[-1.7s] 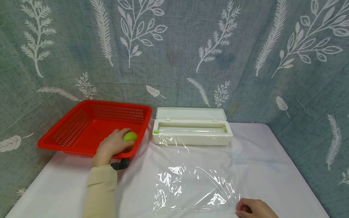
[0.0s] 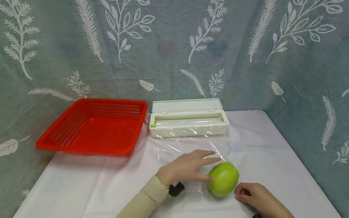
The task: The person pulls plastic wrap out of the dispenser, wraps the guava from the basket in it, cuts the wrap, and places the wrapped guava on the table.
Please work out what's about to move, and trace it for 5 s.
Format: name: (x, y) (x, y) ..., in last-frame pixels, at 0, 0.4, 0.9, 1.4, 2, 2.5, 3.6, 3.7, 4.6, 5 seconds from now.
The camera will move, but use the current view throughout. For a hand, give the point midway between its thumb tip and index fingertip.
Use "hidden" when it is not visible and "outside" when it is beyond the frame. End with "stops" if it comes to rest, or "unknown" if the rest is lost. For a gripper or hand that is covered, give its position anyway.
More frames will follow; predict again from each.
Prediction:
green guava: (223, 179) (231, 184) (228, 186) (205, 156) (201, 157) (202, 158) (196, 158) stops
clear plastic wrap sheet: (192, 151) (193, 159) (193, 159) (199, 177) (203, 174) (213, 166) (202, 153) (202, 153) (195, 150) (196, 149)
left hand: (208, 168) (227, 187) (222, 184) (201, 153) (195, 157) (200, 156) (192, 154) (192, 154) (189, 150) (189, 148)
right hand: (228, 196) (231, 195) (230, 196) (230, 197) (229, 198) (228, 183) (196, 140) (195, 139) (192, 140) (192, 141)

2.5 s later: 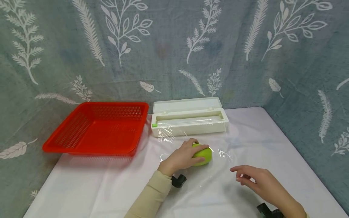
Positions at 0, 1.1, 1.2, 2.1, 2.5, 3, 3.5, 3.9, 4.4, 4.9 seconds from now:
green guava: (202, 155) (197, 155) (197, 155) (196, 153) (196, 153) (196, 152) (195, 152) (196, 152) (195, 151) (192, 151)
clear plastic wrap sheet: (213, 162) (202, 150) (202, 150) (196, 147) (196, 147) (196, 147) (196, 147) (196, 147) (194, 146) (191, 145)
left hand: (200, 153) (193, 151) (192, 152) (189, 148) (190, 146) (191, 146) (191, 149) (189, 149) stops
right hand: (228, 177) (196, 137) (195, 136) (192, 138) (192, 139) (192, 138) (193, 138) (197, 134) (189, 146) (186, 150)

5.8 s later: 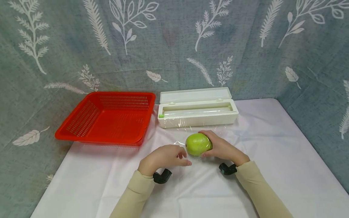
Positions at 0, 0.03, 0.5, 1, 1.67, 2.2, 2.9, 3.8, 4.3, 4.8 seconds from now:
left hand: (182, 161) (182, 163) (173, 172) (175, 155) (174, 140) (187, 136) (198, 133) (196, 130) (194, 131) (194, 128)

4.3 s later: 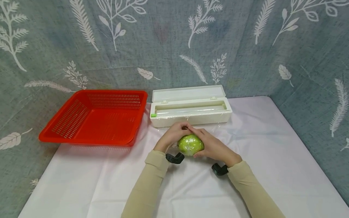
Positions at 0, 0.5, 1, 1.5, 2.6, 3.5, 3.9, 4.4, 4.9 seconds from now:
left hand: (187, 131) (188, 128) (186, 125) (187, 125) (184, 134) (183, 145) (187, 142) (182, 143) (180, 145)

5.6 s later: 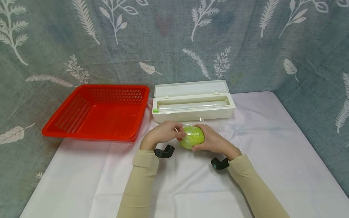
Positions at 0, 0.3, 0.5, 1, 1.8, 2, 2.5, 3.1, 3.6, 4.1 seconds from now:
clear plastic wrap sheet: (190, 132) (190, 132) (190, 131) (190, 131) (190, 132) (190, 131) (191, 131) (191, 131) (194, 131) (199, 133)
left hand: (177, 136) (175, 135) (174, 134) (171, 133) (172, 136) (172, 136) (172, 137) (174, 127) (184, 127) (193, 129)

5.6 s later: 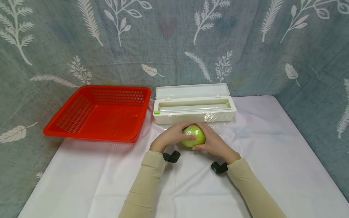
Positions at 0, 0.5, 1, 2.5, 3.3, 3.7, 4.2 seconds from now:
left hand: (190, 131) (189, 131) (187, 132) (153, 111) stops

